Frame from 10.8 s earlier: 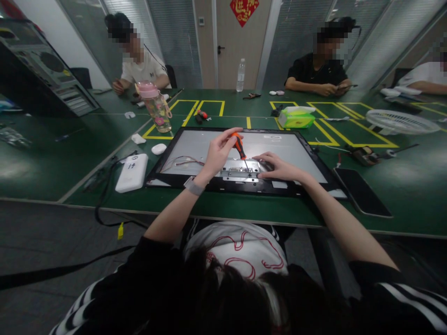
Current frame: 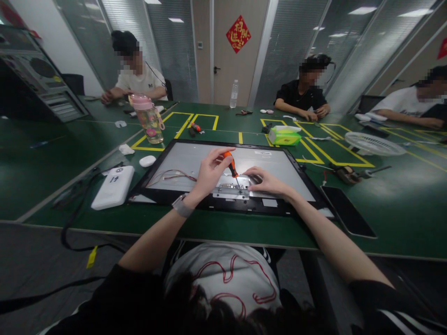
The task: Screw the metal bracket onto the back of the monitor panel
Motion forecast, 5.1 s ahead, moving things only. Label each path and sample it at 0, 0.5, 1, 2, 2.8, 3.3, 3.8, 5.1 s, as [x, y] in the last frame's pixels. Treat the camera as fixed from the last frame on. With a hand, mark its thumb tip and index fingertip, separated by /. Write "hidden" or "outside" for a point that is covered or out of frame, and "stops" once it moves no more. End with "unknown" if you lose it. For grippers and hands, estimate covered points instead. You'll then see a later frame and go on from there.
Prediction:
orange and black screwdriver: [233, 170] [232, 171] [233, 171] [232, 170] [232, 172] [232, 171] [233, 171] [220, 165]
left hand: [231, 157]/[235, 150] [231, 156]/[233, 153] [229, 156]/[233, 151] [226, 155]/[233, 148] [231, 158]/[232, 151] [227, 155]/[233, 146] [234, 161]/[234, 149] [227, 158]/[221, 145]

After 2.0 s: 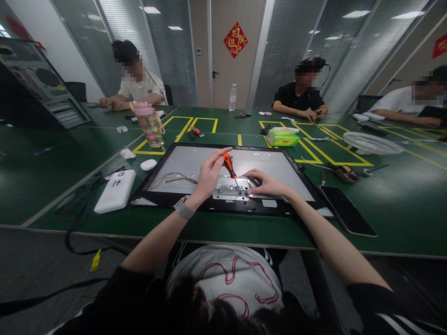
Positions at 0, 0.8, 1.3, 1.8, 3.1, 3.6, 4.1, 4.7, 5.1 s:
orange and black screwdriver: [231, 171] [231, 173] [231, 172] [232, 172] [219, 167] [219, 168] [216, 170] stops
left hand: [224, 157]/[232, 150] [229, 160]/[231, 153] [226, 157]/[231, 148] [233, 163]/[233, 151] [226, 160]/[220, 147] [224, 162]/[222, 152] [215, 155]/[220, 152] [209, 149]/[218, 153] [209, 149]/[217, 145]

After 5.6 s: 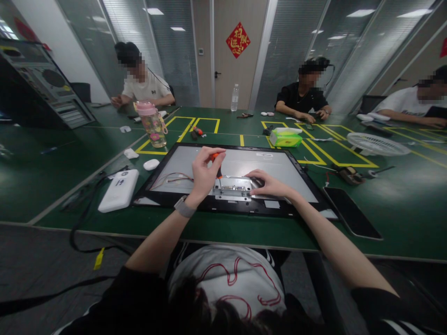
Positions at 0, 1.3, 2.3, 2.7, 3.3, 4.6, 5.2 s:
left hand: [223, 154]/[225, 153] [215, 154]/[224, 149] [226, 157]/[227, 150] [217, 155]/[225, 146] [220, 156]/[226, 149] [219, 154]/[219, 154] [213, 152]/[220, 151]

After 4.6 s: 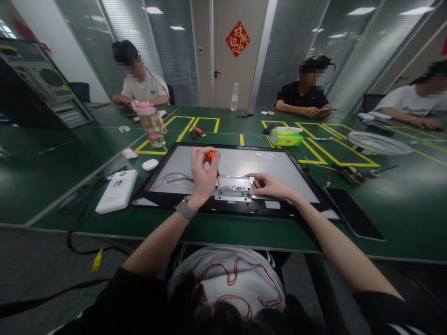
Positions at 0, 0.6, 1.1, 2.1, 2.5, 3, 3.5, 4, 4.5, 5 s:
left hand: [218, 153]/[218, 154] [212, 152]/[218, 151] [209, 152]/[217, 147] [210, 153]/[217, 144] [212, 154]/[220, 148] [211, 154]/[220, 148] [213, 154]/[218, 146] [211, 153]/[220, 147] [216, 151]/[223, 148] [218, 154]/[225, 148]

